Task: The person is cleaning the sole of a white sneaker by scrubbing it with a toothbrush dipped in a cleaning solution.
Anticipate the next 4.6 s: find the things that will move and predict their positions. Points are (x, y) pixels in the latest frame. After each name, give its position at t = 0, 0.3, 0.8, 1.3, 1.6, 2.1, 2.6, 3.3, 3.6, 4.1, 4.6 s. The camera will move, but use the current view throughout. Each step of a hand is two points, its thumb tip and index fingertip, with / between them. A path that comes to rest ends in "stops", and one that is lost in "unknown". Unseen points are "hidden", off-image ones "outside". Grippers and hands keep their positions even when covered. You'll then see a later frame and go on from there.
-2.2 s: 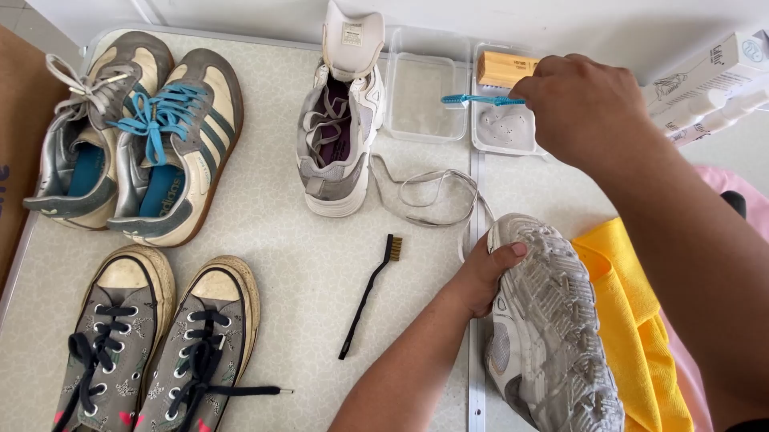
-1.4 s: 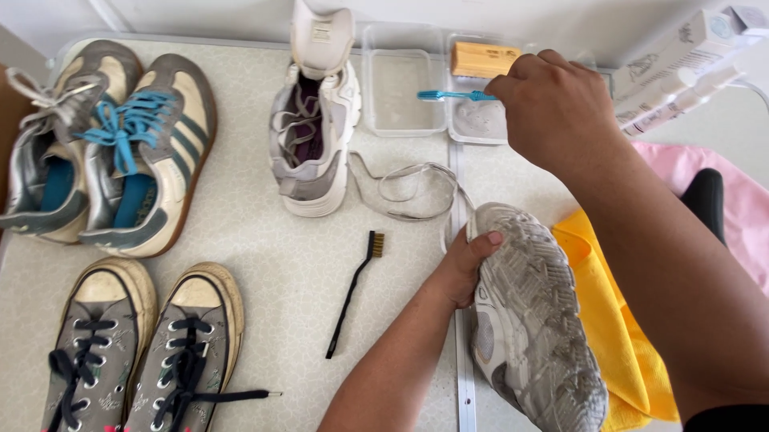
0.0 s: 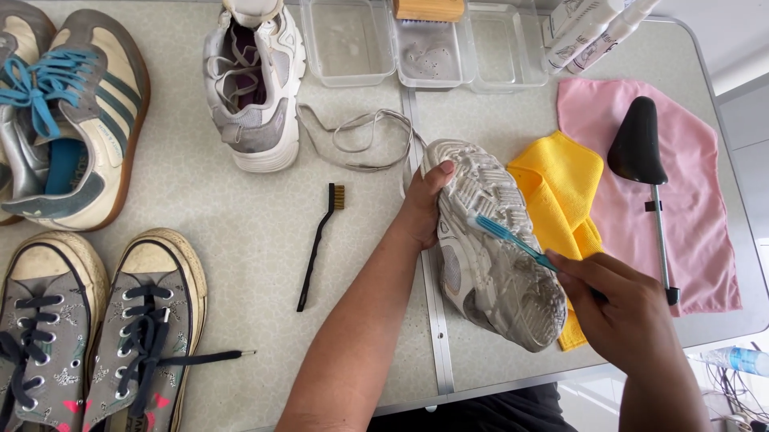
white and grey sneaker: (493, 246) (491, 245) (494, 244) (490, 244) (496, 244) (489, 244) (488, 244) (488, 243) (480, 241) stops
blue toothbrush: (535, 254) (509, 224) (544, 271) (515, 242) (544, 282) (523, 263) (549, 293) (560, 345) (534, 282) (563, 360) (537, 271)
left hand: (452, 163)/(471, 159) (451, 166)/(466, 160) (455, 165)/(472, 157) (453, 166)/(465, 160) (457, 167)/(470, 161) (447, 168)/(468, 169) (449, 168)/(470, 168) (445, 169)/(471, 168) (437, 167)/(466, 166) stops
right hand: (565, 278)/(551, 256) (539, 246)/(527, 228) (571, 294)/(566, 288) (549, 268)/(538, 255) (581, 307)/(571, 296) (570, 290)/(553, 274) (601, 326)/(580, 305) (615, 376)/(590, 354) (576, 312)/(563, 295) (618, 401)/(592, 371) (574, 309)/(561, 289)

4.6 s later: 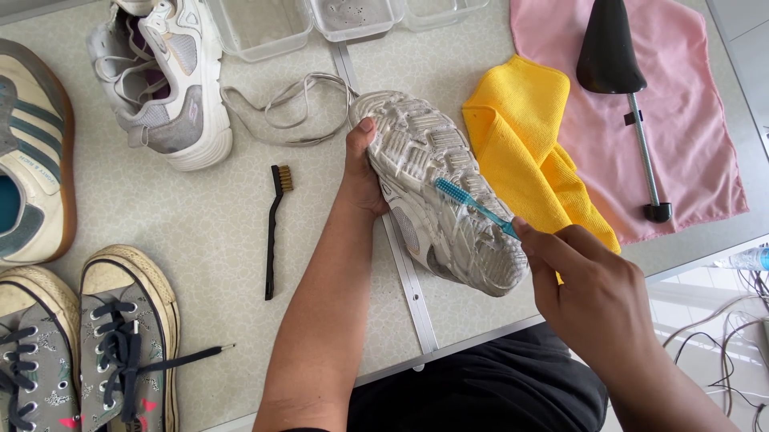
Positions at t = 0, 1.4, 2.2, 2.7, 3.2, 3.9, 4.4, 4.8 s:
white and grey sneaker: (437, 193) (441, 199) (448, 205) (447, 205) (450, 205) (444, 205) stops
blue toothbrush: (493, 217) (533, 246) (526, 219) (480, 157) (510, 209) (454, 154) (503, 195) (463, 148)
left hand: (368, 122)/(411, 115) (377, 126)/(418, 121) stops
right hand: (536, 250)/(520, 231) (575, 268)/(559, 256) (567, 248)/(552, 232) (519, 182)/(499, 164) (549, 239)/(532, 216) (490, 178)/(473, 160) (542, 225)/(526, 208) (497, 169)/(488, 168)

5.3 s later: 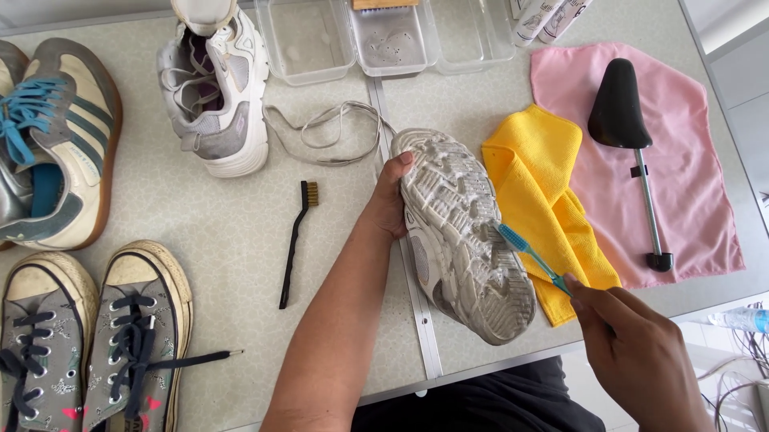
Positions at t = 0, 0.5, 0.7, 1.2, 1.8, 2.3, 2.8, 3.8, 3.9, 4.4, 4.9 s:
white and grey sneaker: (460, 235) (462, 236) (460, 235) (459, 241) (453, 250) (453, 253) (455, 255) stops
blue toothbrush: (547, 268) (495, 182) (495, 191) (541, 254) (493, 196) (532, 241) (481, 182) (469, 179) (474, 189) (516, 242) (464, 182)
left hand: (410, 157)/(442, 155) (409, 156)/(442, 161) (410, 157)/(441, 159) (408, 163)/(443, 162) (406, 170)/(442, 168) (411, 170)/(448, 170) (412, 170)/(445, 174) (420, 166)/(454, 167) (420, 167)/(452, 168) (420, 166)/(455, 171) (422, 167)/(462, 167)
right hand: (581, 307)/(569, 281) (527, 212)/(511, 193) (518, 218)/(511, 211) (568, 287)/(559, 268) (527, 229)/(515, 209) (561, 274)/(552, 256) (513, 212)/(500, 192) (498, 205)/(489, 199) (501, 218)/(491, 208) (557, 279)/(538, 258) (503, 213)/(484, 192)

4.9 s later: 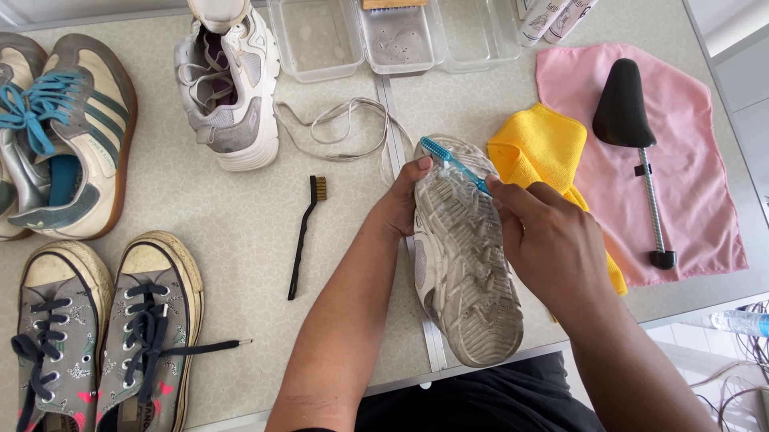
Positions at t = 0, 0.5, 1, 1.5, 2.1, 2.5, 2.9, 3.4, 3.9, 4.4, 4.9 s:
blue toothbrush: (472, 176) (516, 238) (477, 182) (504, 255) (484, 200) (488, 225) (521, 310) (499, 260) (535, 299) (509, 246) (509, 259)
left hand: (431, 162)/(469, 163) (428, 161)/(465, 165) (432, 158)/(471, 160) (426, 158)/(463, 161) (430, 157)/(468, 167) (425, 158)/(462, 162) (422, 156)/(458, 162) (418, 153)/(450, 155) (421, 155)/(456, 163) (417, 155)/(447, 156) (416, 157)/(445, 160)
right hand: (510, 208)/(491, 186) (557, 276)/(539, 251) (509, 212)/(494, 192) (536, 293)/(523, 269) (517, 233)/(503, 215) (522, 260)/(505, 242) (559, 353)/(545, 324) (535, 296)/(519, 271) (572, 341)/(556, 311) (540, 280)/(528, 257) (539, 301)/(529, 275)

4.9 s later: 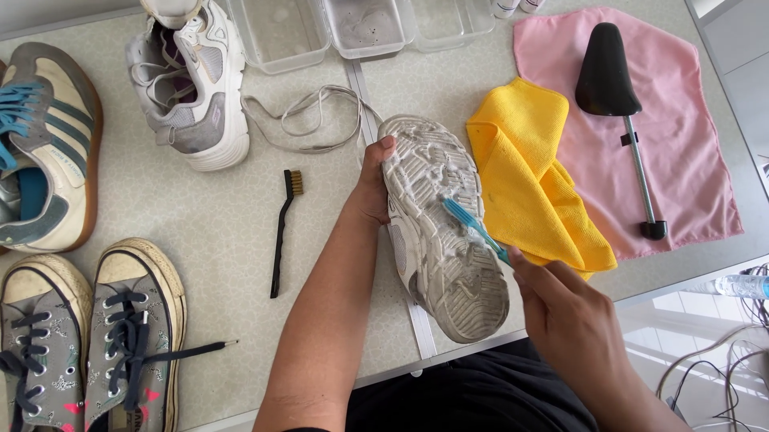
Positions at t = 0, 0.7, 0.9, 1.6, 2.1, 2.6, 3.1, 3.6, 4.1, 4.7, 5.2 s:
blue toothbrush: (491, 241) (478, 218) (468, 196) (528, 291) (523, 286) (520, 284) (500, 253) (488, 238) (531, 308) (478, 256) (516, 329)
right hand: (525, 282)/(512, 256) (513, 248)/(497, 229) (499, 224)/(486, 212) (564, 325)/(549, 300) (558, 313)/(541, 291) (547, 317)/(535, 291) (529, 287)/(518, 265) (518, 275)/(508, 250) (562, 346)/(548, 320) (514, 292)/(500, 269) (557, 366)/(536, 337)

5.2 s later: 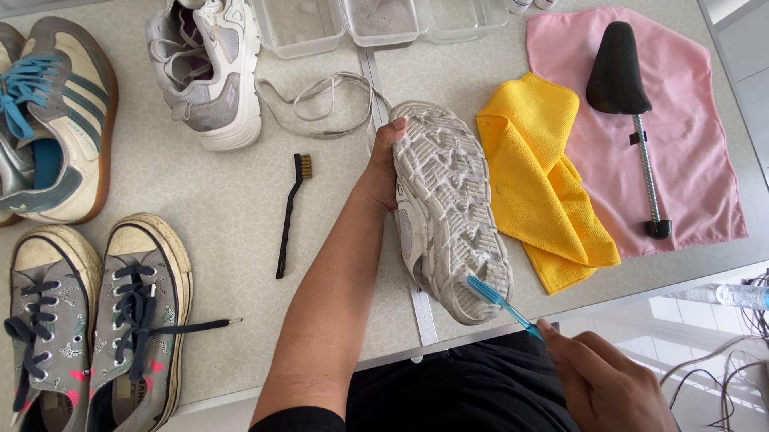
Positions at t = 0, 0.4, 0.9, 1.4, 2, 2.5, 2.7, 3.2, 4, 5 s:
blue toothbrush: (520, 318) (497, 272) (501, 308) (506, 299) (529, 325) (499, 272) (490, 252) (528, 348) (510, 319) (509, 312)
right hand: (559, 356)/(540, 326) (530, 310)/(515, 282) (534, 351)/(522, 316) (543, 338)/(527, 305) (568, 369)/(550, 338) (528, 313)/(518, 282) (522, 294)/(509, 267) (568, 384)/(549, 360) (542, 357)/(532, 330) (544, 347)/(532, 318)

